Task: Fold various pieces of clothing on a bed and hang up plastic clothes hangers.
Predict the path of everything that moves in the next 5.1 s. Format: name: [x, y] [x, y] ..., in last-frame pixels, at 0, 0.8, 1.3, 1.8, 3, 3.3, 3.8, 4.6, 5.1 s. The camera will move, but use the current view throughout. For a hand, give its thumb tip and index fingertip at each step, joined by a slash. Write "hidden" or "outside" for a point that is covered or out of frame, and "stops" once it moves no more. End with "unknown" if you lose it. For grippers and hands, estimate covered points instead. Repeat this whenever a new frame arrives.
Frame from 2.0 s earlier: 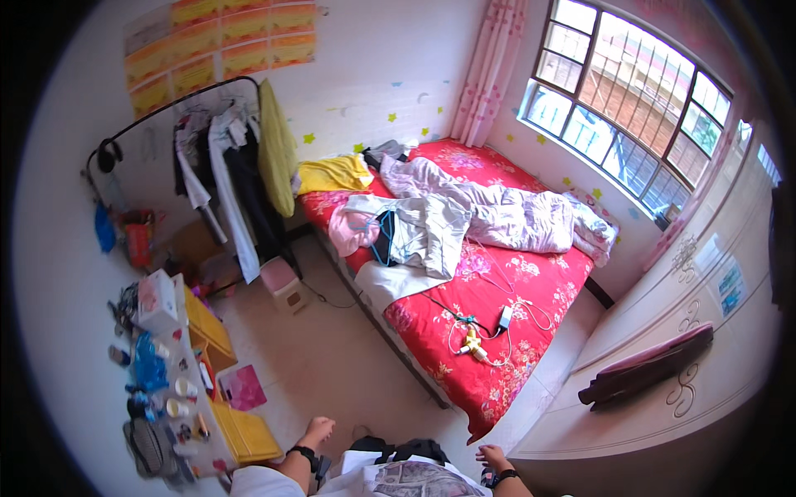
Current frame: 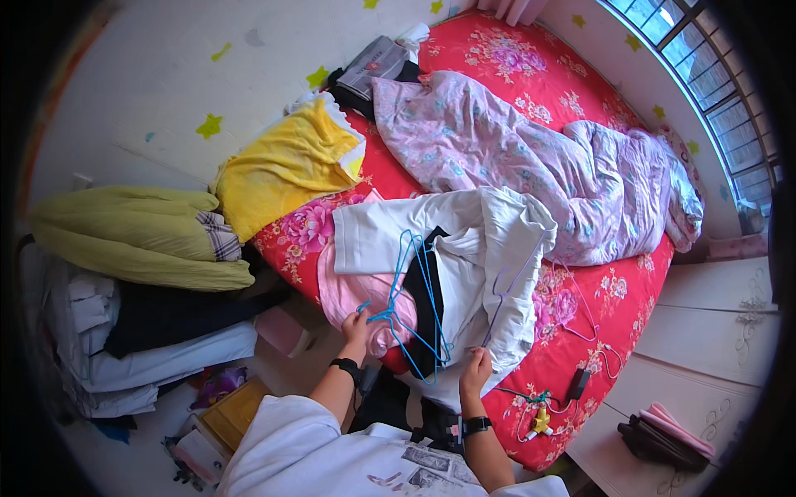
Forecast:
white garment: [510, 261] [569, 315] [550, 354] [568, 376] [482, 246] [373, 219] [378, 227] stops
black garment: [424, 304] [429, 309] [428, 307] [435, 314] [435, 314] [435, 314] [430, 317] [554, 356] [572, 464]
purple hanger: [507, 288] [648, 325] [588, 341] [601, 400] [586, 389] [595, 374] [571, 337] stops
blue hanger: [417, 292] [422, 298] [423, 299] hidden hidden [460, 305] [462, 301] [564, 356] [584, 427]
blue hanger: [404, 326] [433, 320] [420, 315] hidden hidden [474, 282] [474, 282] hidden hidden
left hand: [363, 311]/[364, 314] [388, 302]/[390, 301] [438, 316]/[430, 292] [576, 313]/[569, 278] [246, 1]/[300, 10] [313, 125]/[306, 122] [451, 329]/[440, 306] [563, 406]/[557, 407] [577, 389]/[579, 375]
right hand: [483, 351]/[474, 353] [626, 405]/[614, 410] [573, 425]/[563, 424] [574, 484]/[564, 483] [572, 427]/[565, 425] [571, 409]/[578, 407] [510, 445]/[519, 440] [557, 424]/[576, 408] [584, 468]/[589, 464]

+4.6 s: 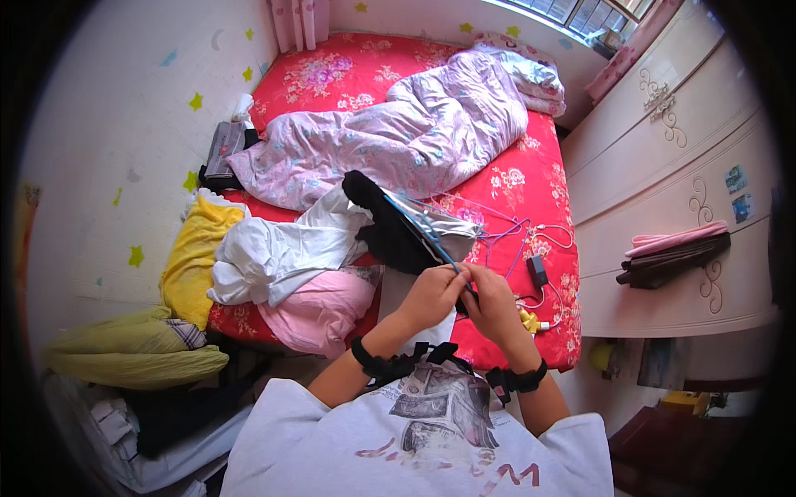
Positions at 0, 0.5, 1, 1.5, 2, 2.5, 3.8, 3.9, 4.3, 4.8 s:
white trousers: [417, 267] [417, 267] [417, 267] [417, 267] [417, 267] [417, 267] [422, 228] [422, 243] [408, 299] [450, 283]
black garment: [398, 236] [497, 307] [525, 312] [465, 308] [417, 301] [303, 289] stops
blue hanger: [423, 236] [504, 278] [563, 312] [641, 212] [527, 263] stops
blue hanger: hidden hidden hidden hidden hidden hidden [459, 272] [460, 283] [426, 340] [454, 300]
left hand: [463, 274]/[465, 280] [450, 249]/[432, 236] [404, 255]/[410, 252] [400, 303]/[400, 302] [322, 288]/[322, 285] [352, 257]/[347, 243] [384, 249]/[391, 235] [374, 259]/[379, 245] [349, 276]/[353, 270] [404, 265]/[413, 257]
right hand: [470, 290]/[471, 266] [540, 311]/[543, 305] [577, 323]/[575, 322] [605, 251]/[596, 248] [531, 297]/[540, 291] [509, 358]/[510, 354] [466, 287]/[464, 273] [438, 296]/[431, 277] [436, 308]/[438, 308] [443, 315]/[449, 280]

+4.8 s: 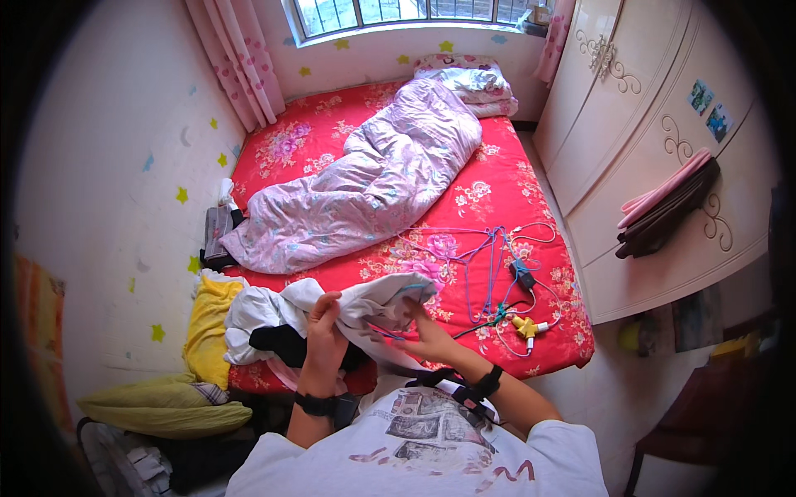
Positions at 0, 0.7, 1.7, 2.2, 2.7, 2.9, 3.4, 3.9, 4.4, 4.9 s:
white trousers: [373, 311] [346, 336] [347, 298] [355, 300] [357, 303] [348, 314] [344, 315] [351, 313] [351, 280] [400, 218]
blue hanger: [396, 326] [363, 304] [399, 303] [408, 265] [488, 199] [463, 284] [518, 197] [474, 207] stops
left hand: [334, 303]/[337, 295] [314, 355]/[324, 336] [383, 312]/[382, 308] [395, 340]/[393, 337] [363, 331]/[360, 330] [325, 305]/[326, 308] [309, 303]/[311, 305] [324, 298]/[314, 294] [300, 249]/[281, 259] [268, 151]/[246, 164]
right hand: [396, 340]/[400, 308] [371, 311]/[372, 319] [418, 302]/[423, 301] [421, 257]/[422, 267] [535, 218]/[516, 229] [467, 266]/[465, 266] [541, 200]/[536, 199] [436, 320]/[439, 303] [416, 251]/[410, 245] [521, 62]/[513, 60]

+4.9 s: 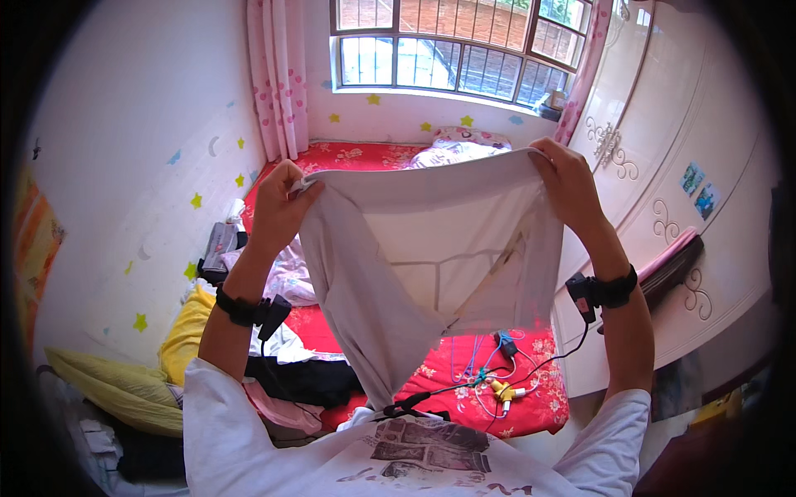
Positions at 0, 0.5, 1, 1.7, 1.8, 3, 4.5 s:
white trousers: [417, 267] [454, 203] [494, 306] [473, 348] [479, 345] [457, 384] [405, 358]
left hand: [320, 183]/[300, 188] [327, 49]/[321, 62] [352, 318]/[357, 301] [412, 428]/[426, 407] [391, 420]/[401, 403] [397, 409]/[387, 426] [337, 410]/[334, 402]
right hand: [538, 153]/[533, 150] [609, 99]/[603, 98] [610, 202]/[600, 200] [569, 210]/[562, 208] [564, 205]/[555, 204] [402, 349]/[371, 310] [474, 452]/[476, 447]

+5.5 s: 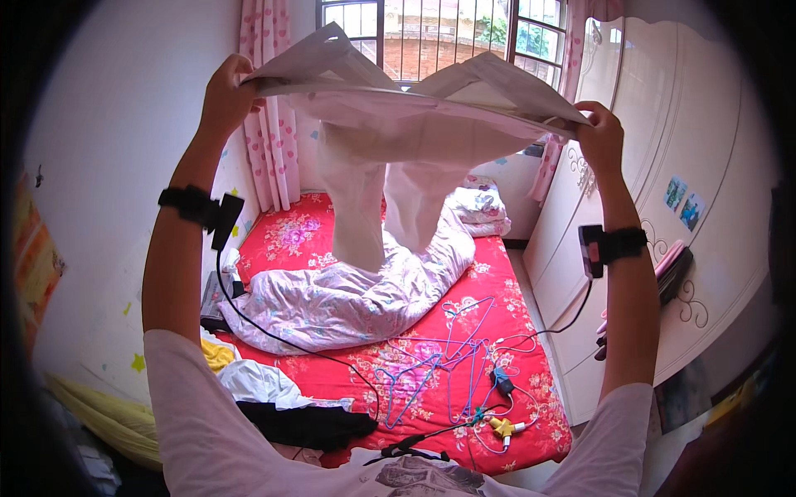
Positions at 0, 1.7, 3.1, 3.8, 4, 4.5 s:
white trousers: [404, 143] [399, 390] [388, 378] [368, 350] [378, 368] [391, 380]
left hand: [253, 87]/[257, 82] [354, 466]/[351, 465] [325, 308]/[329, 311] [323, 289]/[322, 287] [328, 310]/[320, 302] [404, 319]/[396, 316]
right hand: [578, 119]/[577, 108] [438, 451]/[440, 448] [407, 342]/[409, 339] [370, 288]/[371, 286] [388, 298]/[395, 292] [443, 330]/[444, 333]

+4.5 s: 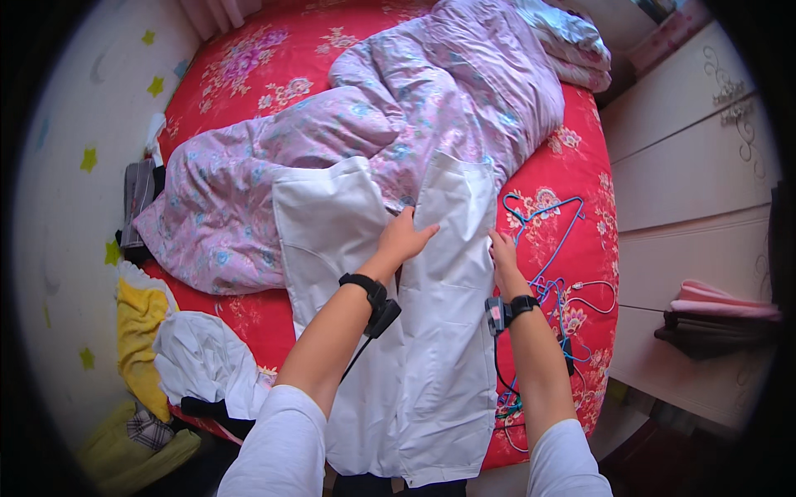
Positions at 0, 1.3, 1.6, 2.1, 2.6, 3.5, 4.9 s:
white trousers: [398, 329] [395, 346] [401, 356] [405, 361] [403, 375] [409, 385] [423, 496]
left hand: [431, 226]/[413, 212] [357, 460]/[351, 453] [339, 461]/[334, 456] [362, 477]/[358, 470] [366, 491]/[362, 488] [365, 493]/[363, 486] outside
right hand: [491, 233]/[490, 235] [481, 438]/[480, 435] [497, 437]/[495, 436] [481, 451]/[484, 444] [485, 460]/[485, 457] [480, 466]/[483, 459] outside

